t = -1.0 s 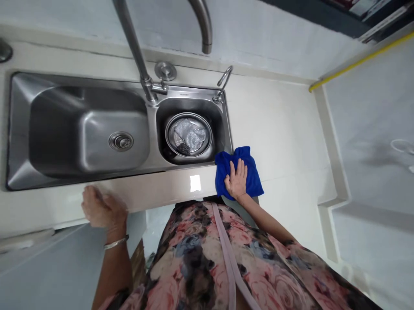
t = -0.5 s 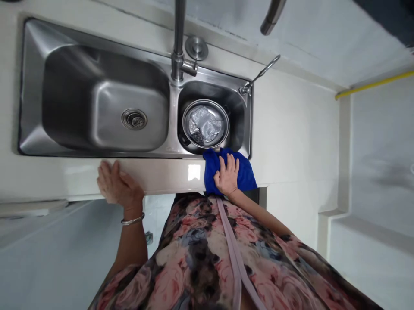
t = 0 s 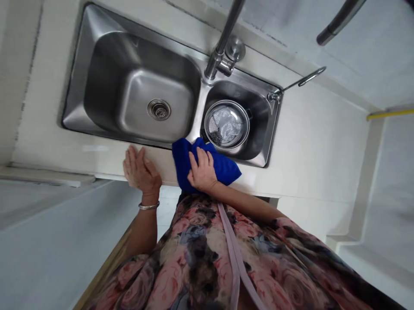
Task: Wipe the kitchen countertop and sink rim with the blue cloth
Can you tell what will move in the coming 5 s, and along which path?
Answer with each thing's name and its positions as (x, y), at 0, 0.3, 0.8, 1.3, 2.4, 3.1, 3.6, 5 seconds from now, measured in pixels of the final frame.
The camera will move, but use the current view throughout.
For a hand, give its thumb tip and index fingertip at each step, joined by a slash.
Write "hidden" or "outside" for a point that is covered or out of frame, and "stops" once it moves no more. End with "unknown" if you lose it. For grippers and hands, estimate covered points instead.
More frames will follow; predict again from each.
blue cloth: (202, 164) (171, 160) (215, 166) (261, 172) (268, 157) (233, 169) (192, 154) (268, 169)
right hand: (188, 171)/(188, 153) (162, 161)/(155, 147) (214, 170)/(205, 162) (263, 177)/(255, 168) (266, 158)/(262, 155) (225, 169)/(220, 159) (189, 156)/(178, 146) (267, 173)/(266, 165)

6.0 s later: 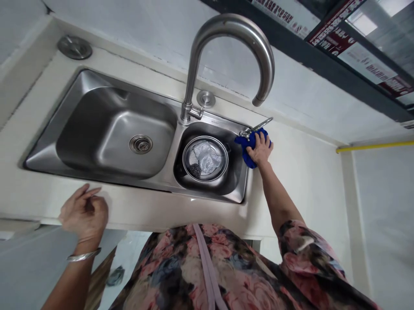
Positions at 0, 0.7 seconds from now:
blue cloth: (254, 146) (254, 138)
left hand: (101, 198)/(100, 188) (92, 195)/(94, 189)

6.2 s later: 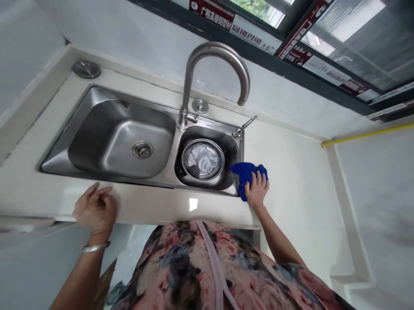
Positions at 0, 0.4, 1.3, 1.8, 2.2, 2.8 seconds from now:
blue cloth: (250, 178) (236, 198) (164, 180) (172, 142) (168, 156) (171, 184)
left hand: (105, 194)/(107, 188) (107, 194)/(109, 189) (103, 198)/(108, 194) (101, 201)/(106, 197) (99, 198)/(106, 195) (103, 197)/(109, 192)
right hand: (247, 183)/(250, 172) (231, 203)/(229, 191) (167, 181)/(159, 176) (167, 137)/(162, 132) (164, 148)/(158, 144) (180, 186)/(175, 183)

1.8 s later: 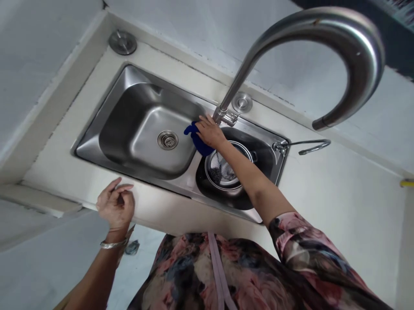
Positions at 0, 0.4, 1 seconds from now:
blue cloth: (200, 139) (193, 154) (191, 188)
right hand: (195, 132)/(191, 125) (190, 145)/(185, 139) (200, 193)/(195, 187)

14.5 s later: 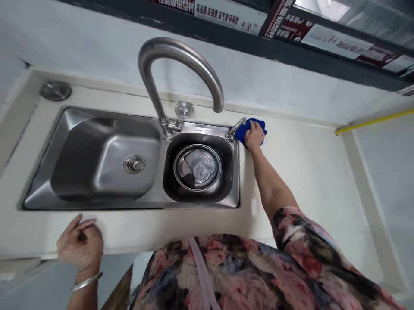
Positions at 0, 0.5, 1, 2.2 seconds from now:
blue cloth: (250, 131) (249, 162) (240, 203) (247, 251)
right hand: (250, 131)/(250, 122) (251, 164)/(249, 154) (240, 209)/(240, 197) (256, 264)/(254, 258)

